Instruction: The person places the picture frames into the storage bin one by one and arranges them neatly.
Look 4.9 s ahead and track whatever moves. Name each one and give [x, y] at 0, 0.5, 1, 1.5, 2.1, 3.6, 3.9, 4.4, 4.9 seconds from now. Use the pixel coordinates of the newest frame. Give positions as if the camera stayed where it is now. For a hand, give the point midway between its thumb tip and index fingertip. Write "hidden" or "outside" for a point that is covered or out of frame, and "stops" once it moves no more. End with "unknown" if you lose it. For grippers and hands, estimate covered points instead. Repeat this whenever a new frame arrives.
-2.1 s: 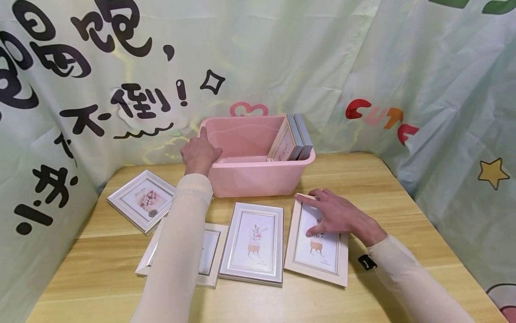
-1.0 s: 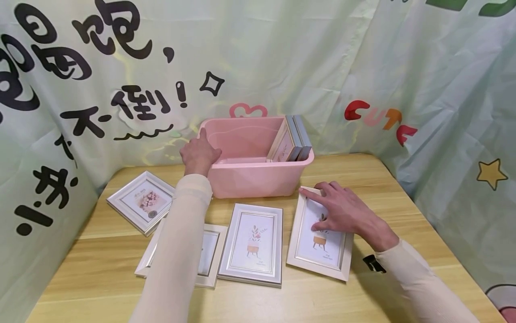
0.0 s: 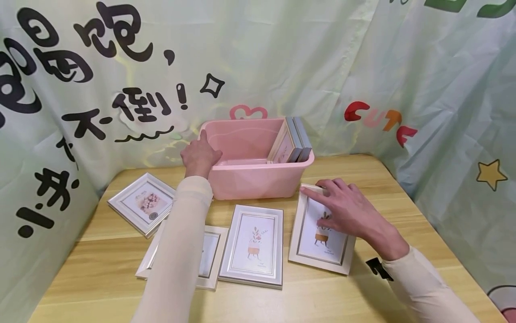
beige picture frame with plant print: [323, 230] [324, 227] [324, 224] [327, 221] [327, 221] [327, 230] [326, 225] [328, 212] [328, 194]
right hand: [315, 209] [317, 205] [321, 201] [326, 197] [329, 199] [318, 210] [318, 205] [325, 191] [331, 172]

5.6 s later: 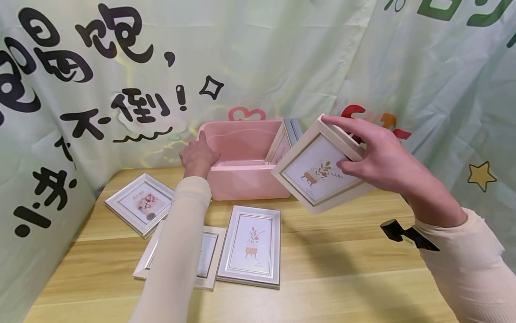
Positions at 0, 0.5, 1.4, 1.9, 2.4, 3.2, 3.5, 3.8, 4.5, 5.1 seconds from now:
beige picture frame with plant print: [320, 169] [316, 154] [305, 123] [302, 122] [302, 124] [298, 127] [296, 128] [293, 130] [287, 132] [285, 135]
right hand: [337, 142] [338, 124] [337, 95] [331, 94] [330, 95] [322, 99] [320, 98] [315, 100] [307, 101] [301, 105]

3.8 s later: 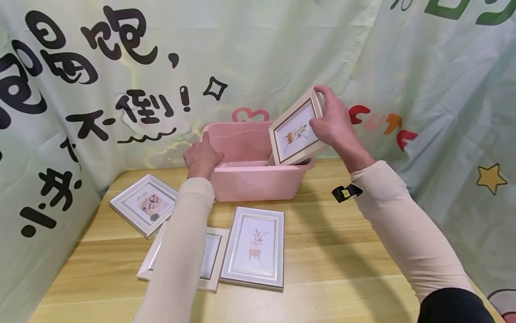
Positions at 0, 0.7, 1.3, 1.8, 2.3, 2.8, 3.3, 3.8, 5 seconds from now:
beige picture frame with plant print: [297, 131] [290, 133] [289, 136] [284, 139] [282, 141] [281, 143] [280, 146] [279, 148] [277, 149]
right hand: [319, 101] [311, 102] [305, 106] [299, 109] [295, 112] [292, 115] [290, 117] [289, 118] [286, 124]

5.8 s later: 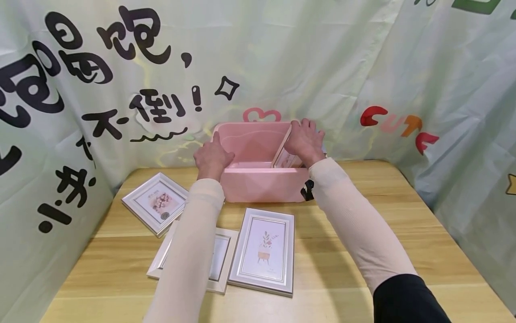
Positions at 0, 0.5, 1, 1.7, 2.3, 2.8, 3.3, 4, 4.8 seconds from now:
right hand: [296, 132] [292, 132] [284, 136] [280, 139] unknown

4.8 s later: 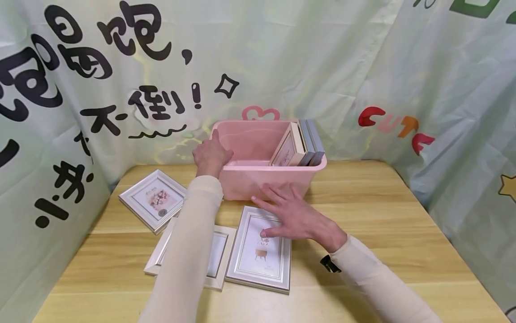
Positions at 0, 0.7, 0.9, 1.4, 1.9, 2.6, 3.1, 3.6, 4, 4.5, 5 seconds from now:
silver-white picture frame with plant print: [261, 247] [261, 247] [261, 247] [261, 247] [261, 247] [263, 245] [264, 245] [266, 241] [267, 240] [269, 237] [270, 233]

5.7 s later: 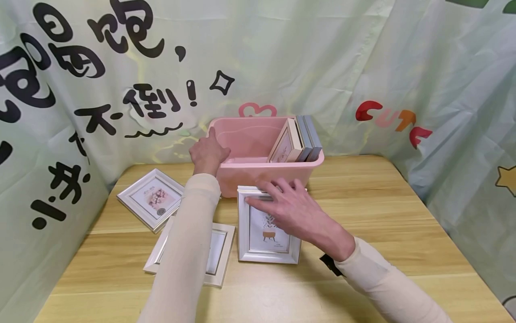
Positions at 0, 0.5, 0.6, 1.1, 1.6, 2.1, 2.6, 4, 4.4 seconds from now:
silver-white picture frame with plant print: [269, 227] [270, 224] [270, 224] [269, 227] [269, 230] [271, 233] [275, 229] [285, 167] [287, 157]
right hand: [264, 206] [267, 203] [267, 204] [267, 208] [268, 211] [267, 214] [272, 208] [304, 138] [308, 126]

